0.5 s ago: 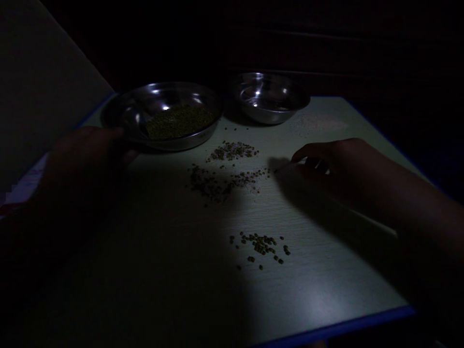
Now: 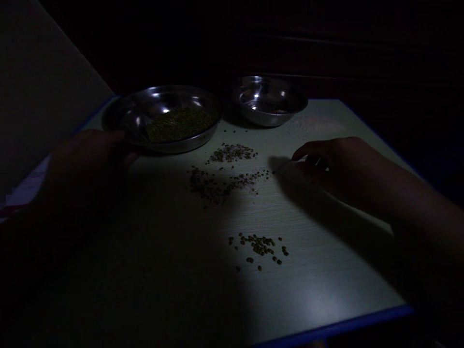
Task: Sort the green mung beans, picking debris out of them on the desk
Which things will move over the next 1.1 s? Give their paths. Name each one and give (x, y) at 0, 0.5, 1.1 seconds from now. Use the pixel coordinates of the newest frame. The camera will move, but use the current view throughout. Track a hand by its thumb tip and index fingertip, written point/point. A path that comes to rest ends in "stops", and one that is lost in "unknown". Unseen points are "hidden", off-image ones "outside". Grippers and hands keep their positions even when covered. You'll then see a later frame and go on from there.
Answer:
small clear plastic spoon: (285, 165) (282, 166) (292, 144)
right hand: (301, 162)/(283, 165) (296, 164)/(278, 165) (308, 145)/(292, 145)

